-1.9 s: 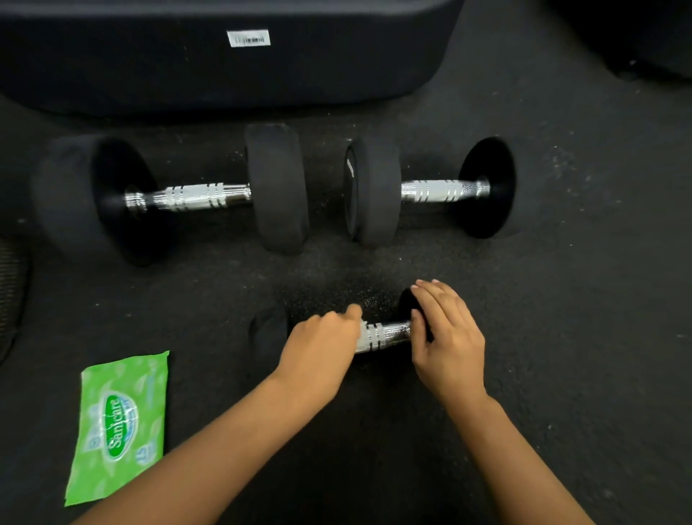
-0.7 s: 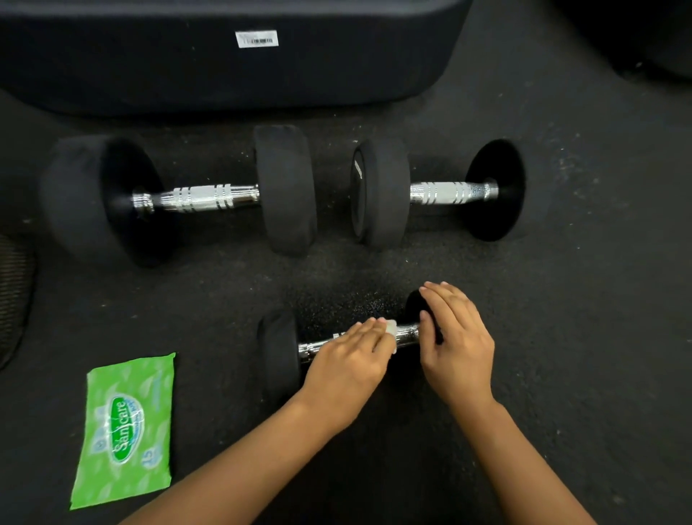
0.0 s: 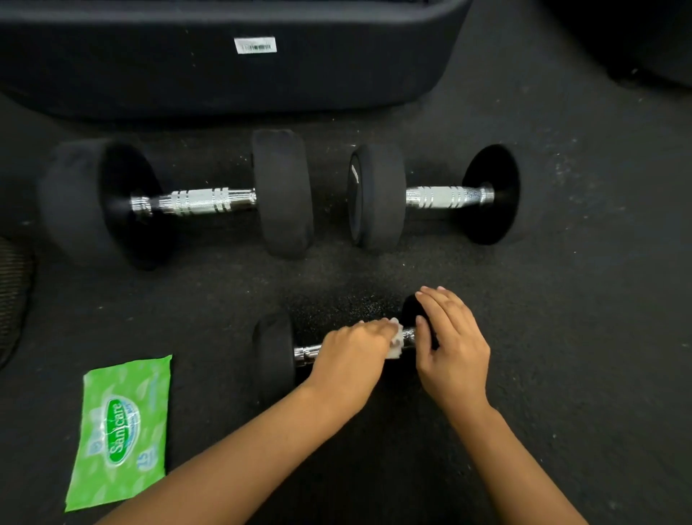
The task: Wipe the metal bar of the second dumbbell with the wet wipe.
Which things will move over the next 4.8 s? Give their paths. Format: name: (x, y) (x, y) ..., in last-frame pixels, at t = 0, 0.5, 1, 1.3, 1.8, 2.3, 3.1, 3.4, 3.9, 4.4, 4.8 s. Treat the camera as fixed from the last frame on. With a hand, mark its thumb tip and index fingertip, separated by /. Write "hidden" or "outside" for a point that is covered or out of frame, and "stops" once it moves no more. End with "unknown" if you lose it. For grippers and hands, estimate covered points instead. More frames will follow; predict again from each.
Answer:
white wet wipe: (394, 339) (368, 338) (365, 333) (363, 338) (382, 342) (373, 336) (372, 334) (385, 336) (368, 343) (350, 349) (347, 350)
left hand: (382, 343)/(395, 320) (360, 323)/(361, 318) (362, 331)/(363, 320) (348, 369)/(356, 338) (365, 361)/(380, 344) (363, 344)/(375, 319) (367, 346)/(377, 317) (360, 380)/(374, 341) (366, 346)/(371, 278) (310, 419)/(305, 314) (309, 417)/(307, 317)
right hand: (423, 314)/(421, 292) (422, 312)/(420, 291) (424, 316)/(421, 295) (421, 310)/(419, 289) (423, 314)/(421, 292) (423, 312)/(420, 291) (420, 307)/(417, 288) (421, 310)/(417, 291) (375, 344)/(371, 331) (352, 360)/(351, 328) (364, 350)/(348, 330)

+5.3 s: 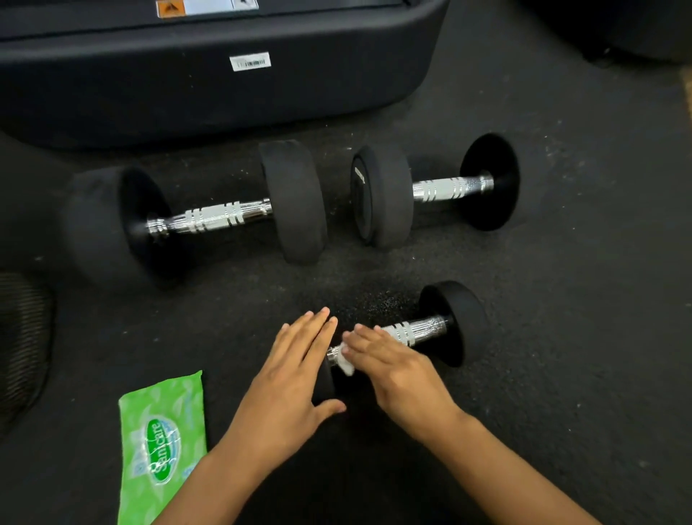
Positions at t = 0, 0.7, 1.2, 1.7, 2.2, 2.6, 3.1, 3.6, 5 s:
white wet wipe: (345, 359) (333, 354) (343, 358) (352, 361) (372, 345) (395, 339) (415, 336) (426, 315) (433, 330)
left hand: (347, 413)/(333, 315) (344, 412)/(332, 315) (346, 406)/(334, 312) (349, 401)/(335, 310) (375, 383)/(351, 300) (383, 365)/(384, 342) (391, 372)/(410, 336) (428, 303)/(416, 325) (417, 333)/(426, 321)
right hand: (364, 363)/(344, 341) (342, 360)/(328, 344) (341, 330)/(340, 334) (372, 362)/(347, 347) (382, 350)/(363, 344) (427, 320)/(428, 284) (439, 315)/(447, 278) stops

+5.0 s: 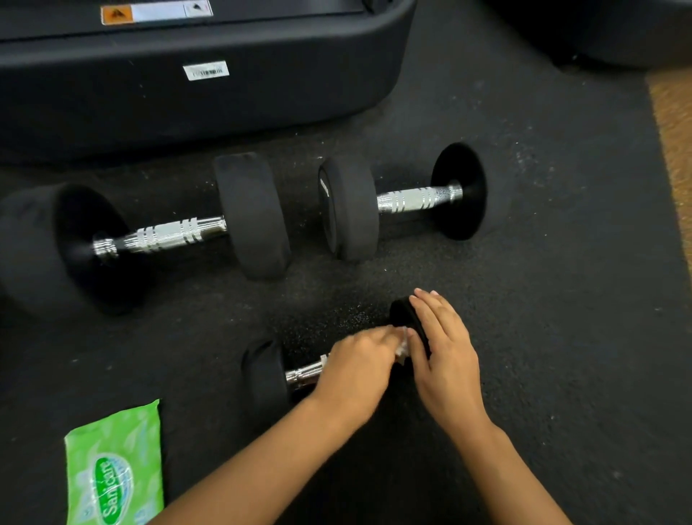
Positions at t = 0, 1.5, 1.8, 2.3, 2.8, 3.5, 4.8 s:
white wet wipe: (402, 347) hidden hidden (383, 346) (393, 348) (399, 333) (392, 353)
left hand: (386, 351)/(396, 338) (393, 350)/(400, 336) (385, 368)/(394, 347) (368, 381)/(378, 347) (378, 360)/(388, 341) (403, 333)/(402, 332) (374, 366)/(390, 344)

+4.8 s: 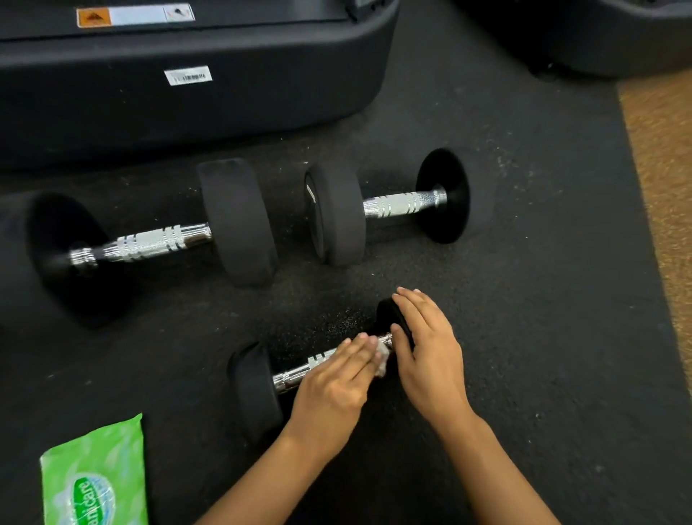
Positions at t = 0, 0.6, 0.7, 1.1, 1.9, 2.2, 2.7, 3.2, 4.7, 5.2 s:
white wet wipe: (381, 358) hidden hidden hidden (368, 348) (355, 357) (342, 357) (318, 367) (291, 378) (305, 379)
left hand: (364, 371)/(379, 349) (381, 355)/(388, 329) (381, 357)/(389, 338) (378, 351)/(386, 338) (362, 364)/(363, 341) (365, 375)/(356, 325) (302, 423)/(284, 349) (305, 425)/(284, 347) (308, 431)/(284, 342) (305, 429)/(285, 341)
right hand: (394, 323)/(394, 292) (394, 322)/(394, 292) (396, 323)/(395, 293) (394, 322)/(395, 293) (388, 329)/(388, 292) (365, 365)/(361, 351) (350, 373)/(342, 351) (333, 372)/(315, 355) (300, 387)/(289, 372) (322, 382)/(303, 365)

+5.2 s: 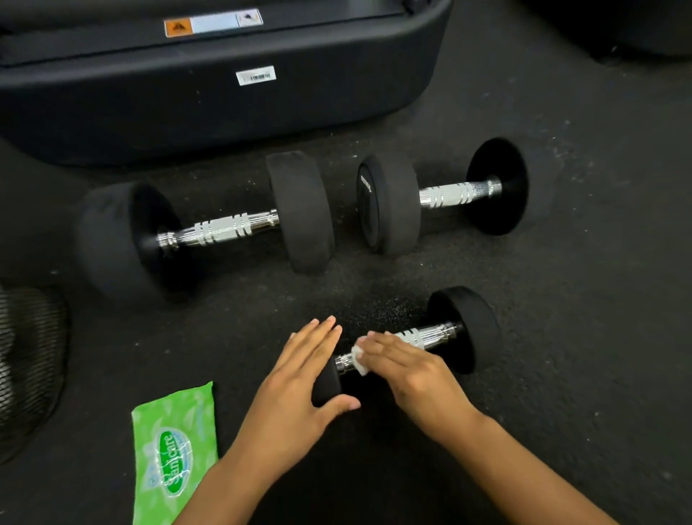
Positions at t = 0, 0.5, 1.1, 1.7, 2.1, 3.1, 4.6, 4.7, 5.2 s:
white wet wipe: (360, 358) (346, 363) (342, 355) (347, 362) (368, 355) (416, 345) (440, 320) (440, 315) (442, 345)
left hand: (365, 403)/(344, 320) (368, 401)/(342, 319) (359, 396)/(340, 316) (365, 398)/(340, 316) (363, 395)/(343, 319) (399, 361)/(407, 339) (427, 352)/(437, 331) (440, 331)/(437, 332) (423, 352)/(437, 334)
right hand: (377, 363)/(358, 346) (356, 375)/(342, 358) (353, 367)/(338, 350) (364, 369)/(345, 357) (382, 367)/(364, 360) (448, 325)/(458, 285) (450, 316)/(451, 284) stops

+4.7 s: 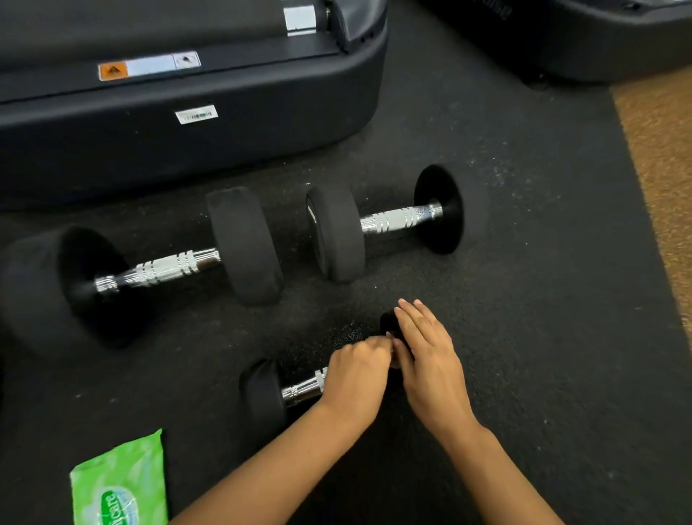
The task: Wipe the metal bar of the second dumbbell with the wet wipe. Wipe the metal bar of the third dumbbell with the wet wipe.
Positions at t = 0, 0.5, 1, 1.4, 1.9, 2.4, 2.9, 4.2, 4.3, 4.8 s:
white wet wipe: (390, 339) (392, 369) (378, 364) (371, 341) (369, 261) (375, 197) (364, 228) (361, 227) (359, 226) (361, 231)
left hand: (391, 355)/(388, 356) (374, 379)/(388, 358) (371, 388)/(379, 355) (361, 366)/(371, 298) (383, 285)/(372, 208) (377, 239)/(355, 182) (375, 244)/(354, 189) (375, 245)/(357, 183) stops
right hand: (397, 337)/(396, 306) (396, 339)/(396, 308) (396, 340)/(395, 309) (371, 352)/(366, 336) (385, 259)/(379, 253) (392, 207)/(370, 176) (374, 230)/(358, 222) (361, 214)/(349, 220) (354, 212)/(347, 219) (365, 233)/(353, 220)

